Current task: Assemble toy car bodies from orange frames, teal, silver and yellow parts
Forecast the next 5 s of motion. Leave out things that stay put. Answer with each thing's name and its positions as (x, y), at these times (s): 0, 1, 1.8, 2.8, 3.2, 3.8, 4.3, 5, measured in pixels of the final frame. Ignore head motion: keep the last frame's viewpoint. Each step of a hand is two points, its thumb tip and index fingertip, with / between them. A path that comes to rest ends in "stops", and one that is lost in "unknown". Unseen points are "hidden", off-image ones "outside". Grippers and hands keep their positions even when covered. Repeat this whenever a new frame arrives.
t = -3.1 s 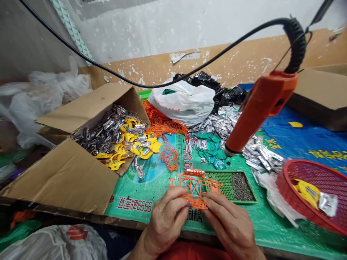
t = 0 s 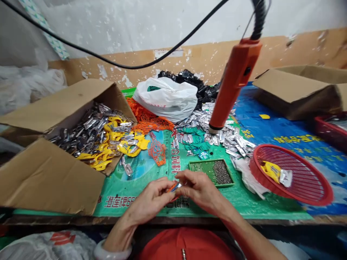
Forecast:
orange toy car frame with teal and silver parts: (176, 186) (171, 187) (179, 189) (180, 188) (182, 186) (182, 187) stops
orange electric screwdriver: (234, 83) (223, 90) (232, 129) (228, 131) (237, 127) (227, 141) stops
left hand: (176, 195)/(180, 201) (168, 183)/(170, 177) (179, 185)/(181, 187) (180, 188)/(182, 188) (184, 187)/(185, 188) stops
right hand: (176, 190)/(175, 186) (203, 104)/(206, 97) (204, 140)/(211, 140) (203, 143)/(209, 144) (207, 139)/(214, 138) (195, 159)/(205, 132) (191, 162)/(203, 134) (191, 161)/(202, 134)

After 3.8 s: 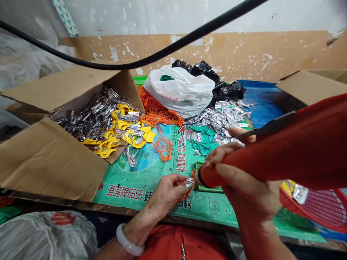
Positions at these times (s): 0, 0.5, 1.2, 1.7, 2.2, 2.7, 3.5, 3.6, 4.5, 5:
orange toy car frame with teal and silver parts: (188, 186) (189, 188) (188, 189) (182, 198) (184, 203) (185, 204) (184, 204) (184, 204) (186, 207) (186, 208)
orange electric screwdriver: (277, 150) (278, 149) (278, 148) (273, 147) (274, 152) (273, 161) (269, 160) (270, 161) (292, 164) (297, 159)
left hand: (192, 189)/(193, 185) (194, 189)/(194, 186) (191, 190)/(193, 186) (186, 191)/(186, 185) (185, 195)/(183, 193) (184, 196)/(185, 195) (187, 200)/(189, 194) (187, 200)/(188, 194) (191, 204)/(191, 199) (193, 205)/(193, 199)
right hand: (217, 163)/(233, 134) (210, 165)/(230, 135) (211, 164)/(229, 135) (220, 169)/(225, 130) (230, 181)/(224, 133) (239, 196)/(221, 140) (231, 194)/(217, 145) (234, 195)/(219, 146) (232, 205)/(219, 153) (212, 201)/(208, 159)

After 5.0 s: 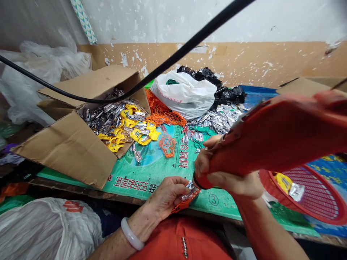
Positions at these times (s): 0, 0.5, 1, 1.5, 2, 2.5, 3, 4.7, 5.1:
orange toy car frame with teal and silver parts: (187, 196) (188, 189) (185, 183) (187, 180) (188, 180) (191, 179) stops
orange electric screwdriver: (268, 139) (294, 142) (269, 136) (256, 135) (253, 136) (260, 134) (274, 143) (262, 137) (267, 134)
left hand: (193, 194)/(194, 190) (191, 191)/(193, 188) (187, 181)/(188, 178) (189, 179)/(190, 177) (191, 179)/(191, 177) (194, 177)/(194, 175) (197, 175)/(196, 175) (197, 174)/(196, 177) (195, 171)/(198, 169)
right hand: (209, 177)/(207, 145) (243, 161)/(248, 124) (228, 145)/(236, 142) (222, 145)/(228, 145) (219, 145)/(226, 146) (224, 142)/(229, 143) (242, 157)/(251, 127) (206, 161)/(211, 147) (204, 160)/(214, 169)

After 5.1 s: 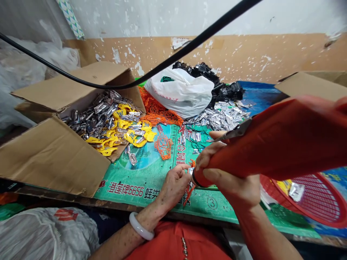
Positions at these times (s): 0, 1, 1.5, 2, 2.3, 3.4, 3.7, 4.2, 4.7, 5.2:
orange toy car frame with teal and silver parts: (190, 182) (188, 179) (182, 176) (174, 185) (160, 172) (149, 174) (161, 165) (169, 160) (165, 167) (168, 168)
orange electric screwdriver: (274, 142) (290, 143) (269, 106) (257, 87) stops
yellow toy car hood: hidden hidden (148, 135) (148, 135) (148, 135) (157, 157) (166, 164) (187, 159) (192, 172) (192, 172)
left hand: (192, 174)/(195, 171) (188, 171)/(188, 168) (178, 168)/(179, 161) (174, 166)/(177, 166) (155, 165)/(162, 155) (144, 158)/(151, 150) (166, 164)/(167, 152) (167, 174)/(175, 157) (181, 183)/(188, 168) (182, 185)/(191, 169)
right hand: (201, 167)/(211, 177) (206, 167)/(213, 164) unknown

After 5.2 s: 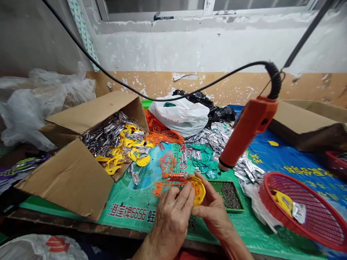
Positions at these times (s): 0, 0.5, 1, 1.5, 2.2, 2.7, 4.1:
orange toy car frame with teal and silver parts: (173, 186) (176, 188) (176, 190) (183, 197) (180, 235) (181, 232) (184, 229)
orange electric screwdriver: (247, 131) (247, 131) (247, 131) (247, 131) (247, 131) (247, 131) (243, 151)
yellow toy car hood: (196, 191) (198, 193) (200, 198) (196, 202) (190, 201) (188, 203) (188, 200)
left hand: (188, 205)/(195, 188) (192, 208)/(197, 192) (191, 211)/(197, 196) (191, 213)/(198, 208) (186, 196)/(187, 205) (192, 209)/(194, 211) (191, 201)/(193, 202)
right hand: (195, 212)/(195, 175) (190, 215)/(195, 176) (194, 222)/(201, 180) (195, 213)/(195, 182) (190, 195)/(183, 194) (191, 200)/(184, 193) (213, 166)/(217, 163)

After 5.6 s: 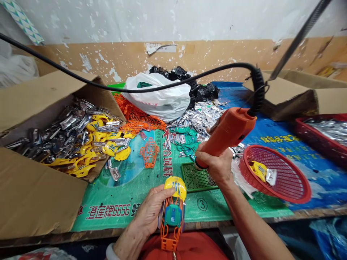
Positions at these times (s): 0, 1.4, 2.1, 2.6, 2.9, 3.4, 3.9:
orange electric screwdriver: (227, 135) (230, 145) (234, 150) (248, 144) (257, 141) (232, 139) (229, 140)
right hand: (196, 152)/(199, 152) (179, 170)/(185, 167) (178, 173)/(186, 167) unknown

